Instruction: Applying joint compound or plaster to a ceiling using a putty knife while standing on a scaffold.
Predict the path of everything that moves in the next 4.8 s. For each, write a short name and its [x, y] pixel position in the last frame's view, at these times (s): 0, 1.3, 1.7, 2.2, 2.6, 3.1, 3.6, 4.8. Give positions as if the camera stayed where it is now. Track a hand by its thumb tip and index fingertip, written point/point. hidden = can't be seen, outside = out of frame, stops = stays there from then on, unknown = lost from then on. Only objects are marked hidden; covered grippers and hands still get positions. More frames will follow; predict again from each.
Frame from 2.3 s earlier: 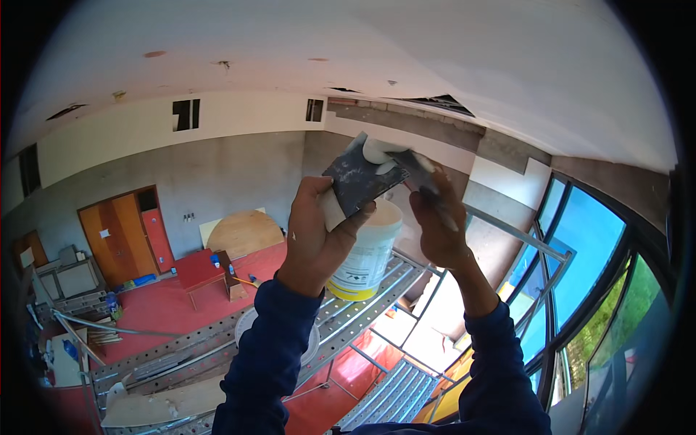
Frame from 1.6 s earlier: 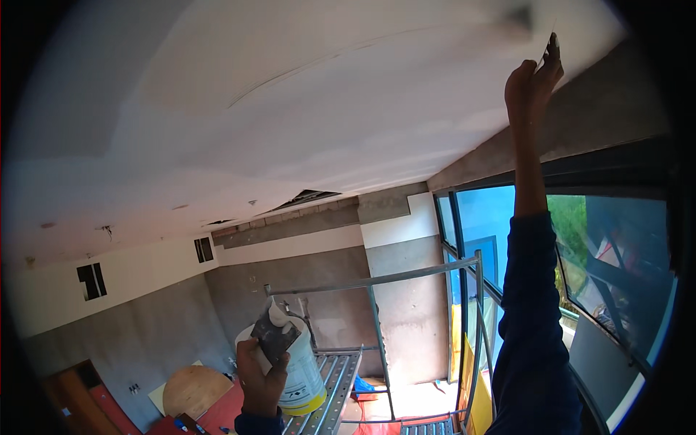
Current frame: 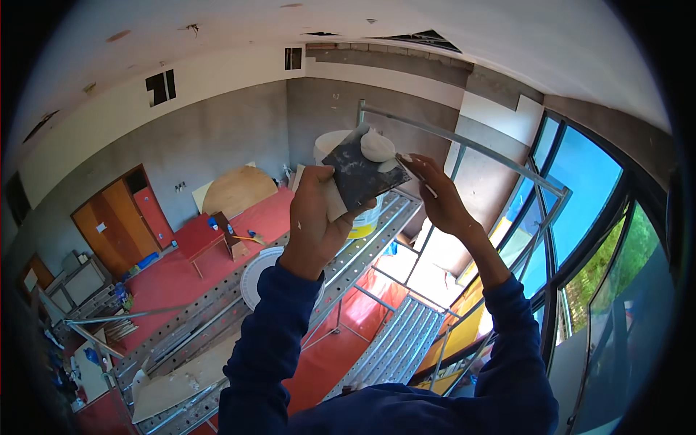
flat metal putty scraper with white grip: [359, 174] [458, 187] [453, 192] [430, 192] [419, 175] [459, 136] [534, 131] [473, 163]
flat metal putty scraper with white grip: [413, 172] hidden hidden hidden outside [499, 148] [532, 181] hidden
left hand: [328, 163]/[347, 154] [462, 182]/[467, 169] [456, 187]/[459, 173] [430, 186]/[434, 170] [412, 168]/[418, 150] [448, 120]/[458, 118] [528, 131]/[530, 110] [473, 158]/[476, 147]

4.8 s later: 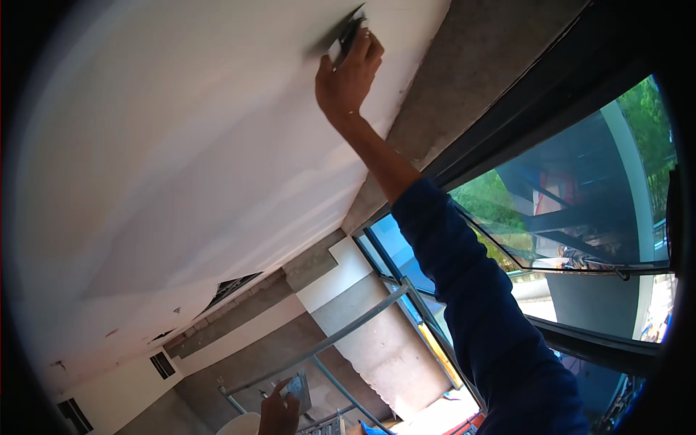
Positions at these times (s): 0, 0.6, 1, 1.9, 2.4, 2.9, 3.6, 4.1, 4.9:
flat metal putty scraper with white grip: [297, 394] [299, 399] [293, 406] [294, 336] [327, 302] [321, 345] [295, 350] [305, 343] [300, 355]
flat metal putty scraper with white grip: [348, 36] [447, 22] [394, 27] [351, 316] [377, 307] [457, 66] [433, 8] [455, 1] outside
left hand: [290, 392]/[288, 379] [298, 400]/[292, 389] [289, 405]/[284, 395] [269, 336]/[282, 319] [320, 315]/[311, 290] [316, 354]/[316, 337] [292, 357]/[290, 343] [302, 352]/[301, 339] [296, 363]/[295, 345]
right hand: [327, 55]/[364, 25] [440, 30]/[446, 18] [376, 42]/[405, 18] [371, 317]/[341, 304] [387, 310]/[377, 298] [456, 73]/[452, 65] [418, 19]/[439, 6] [450, 10]/outside outside

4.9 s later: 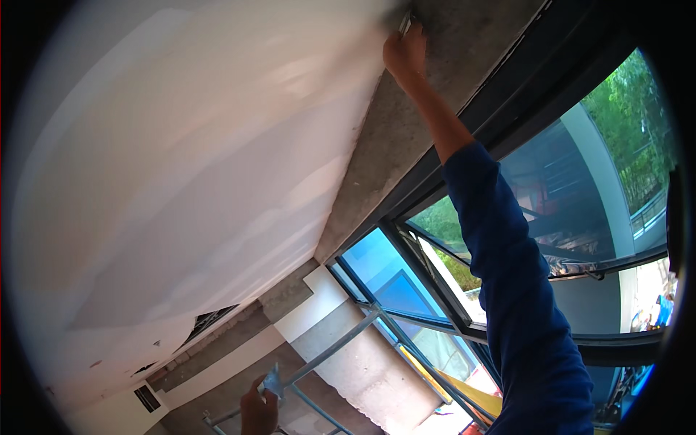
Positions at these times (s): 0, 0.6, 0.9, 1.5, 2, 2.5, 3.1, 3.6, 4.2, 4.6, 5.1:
flat metal putty scraper with white grip: [272, 382] [269, 386] [267, 386] [254, 399] [261, 387] [250, 394] [255, 392] [264, 396] [259, 394] [237, 360] [263, 334]
flat metal putty scraper with white grip: [406, 23] [406, 43] [341, 51] [403, 38] [368, 60] [362, 28] [386, 49] [310, 99] [233, 127] [248, 318] [345, 324]
left hand: [269, 389]/[267, 373] [266, 391]/[264, 377] [262, 392]/[259, 375] [250, 403]/[249, 391] [258, 394]/[256, 378] [246, 400]/[242, 384] [253, 398]/[251, 385] [259, 398]/[256, 384] [251, 397]/[248, 383] [221, 362]/[226, 353] [246, 343]/[245, 328]
right hand: [394, 33]/[407, 25] [401, 53]/[413, 33] [323, 70]/[352, 46] [391, 46]/[412, 35] [364, 75]/[374, 50] [357, 44]/[373, 22] [376, 61]/[392, 41] [307, 121]/[316, 88] [232, 154]/[246, 112] [263, 327]/[232, 304] [354, 325]/[343, 318]

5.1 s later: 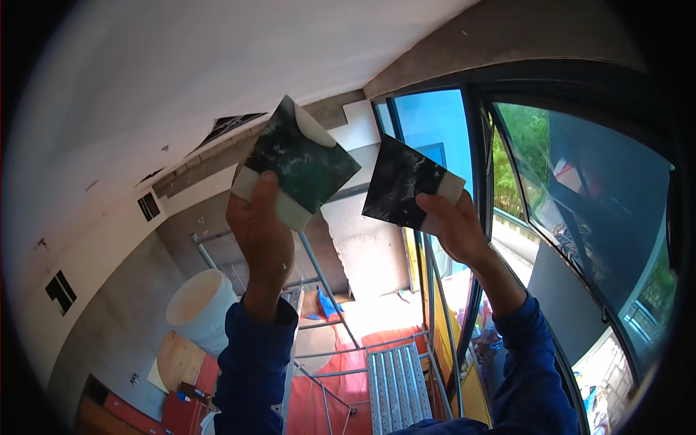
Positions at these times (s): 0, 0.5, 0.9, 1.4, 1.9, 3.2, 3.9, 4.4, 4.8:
flat metal putty scraper with white grip: [296, 163] [361, 214] [292, 243] [275, 243] [261, 259] [263, 267] [248, 280] [240, 286] [249, 290]
flat metal putty scraper with white grip: [409, 187] [414, 171] outside hidden outside hidden outside hidden hidden
left hand: [267, 171]/[272, 148] [354, 218]/[361, 194] [288, 239]/[291, 225] [270, 245]/[274, 232] [260, 258]/[256, 242] [263, 267]/[258, 249] [246, 279]/[244, 263] [238, 287]/[234, 275] [245, 296]/[244, 287]
right hand: [422, 195]/[408, 179] [424, 171]/[416, 161] [548, 2]/outside unknown

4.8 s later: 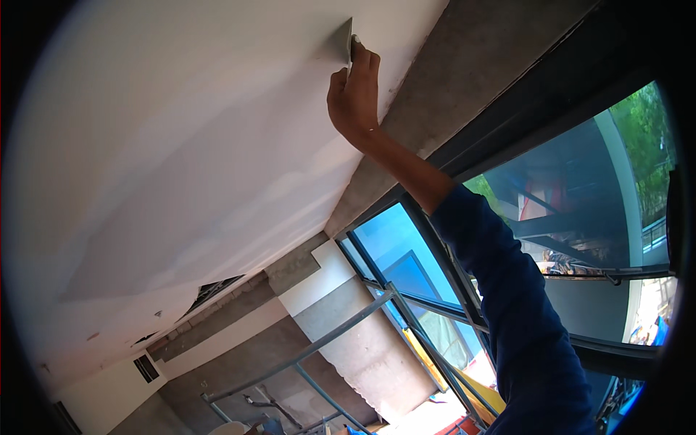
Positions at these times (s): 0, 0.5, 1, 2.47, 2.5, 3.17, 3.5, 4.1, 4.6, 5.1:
flat metal putty scraper with white grip: [271, 426] outside [282, 411] [310, 391] [304, 392] [283, 380] [286, 382] [277, 384] stops
flat metal putty scraper with white grip: [350, 43] [417, 30] [254, 205] [433, 119] [437, 101] [419, 19] [437, 28] [338, 14] [449, 15] [394, 14]
left hand: [269, 431]/[265, 424] outside/[262, 432] [268, 410]/[267, 401] [302, 386]/[303, 370] [297, 385]/[299, 369] [278, 380]/[275, 363] [281, 382]/[280, 365] [273, 380]/[271, 364] [266, 389]/[266, 378] [269, 383]/[267, 371]
right hand: [345, 65]/[366, 37] [402, 36]/[421, 24] [268, 222]/[246, 186] [434, 139]/[427, 120] [442, 112]/[435, 94] [398, 29]/[424, 14] [431, 38]/[441, 21] [321, 45]/[354, 6] [444, 21]/[455, 10] [379, 36]/[402, 3]

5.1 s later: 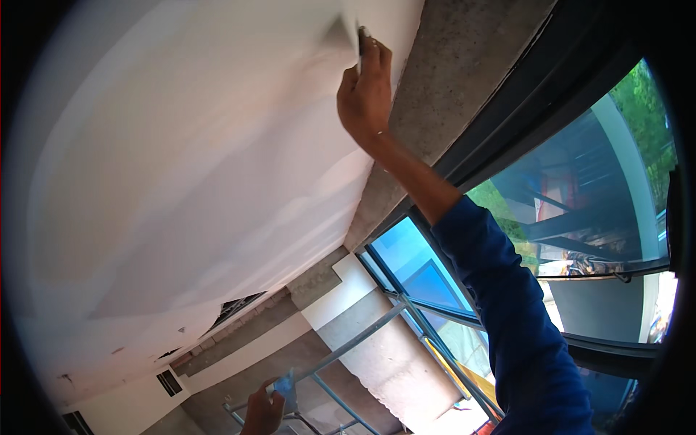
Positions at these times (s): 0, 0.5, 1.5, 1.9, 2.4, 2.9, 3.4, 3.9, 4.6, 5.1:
flat metal putty scraper with white grip: [283, 391] [264, 401] [269, 400] [270, 405] [271, 398] [253, 398] outside hidden outside outside
flat metal putty scraper with white grip: [361, 46] [349, 51] [251, 121] [414, 51] [269, 101] [252, 303] outside outside outside outside
left hand: [277, 389]/[276, 380] [260, 401]/[260, 390] [264, 401]/[263, 389] [264, 404]/[266, 395] [266, 397]/[266, 383] [231, 402]/[240, 389] outside unknown
right hand: [351, 70]/[367, 34] [331, 71]/[361, 41] [255, 152]/[261, 104] [408, 63]/[419, 39] [260, 129]/[281, 87] [262, 312]/[251, 285] outside outside outside outside

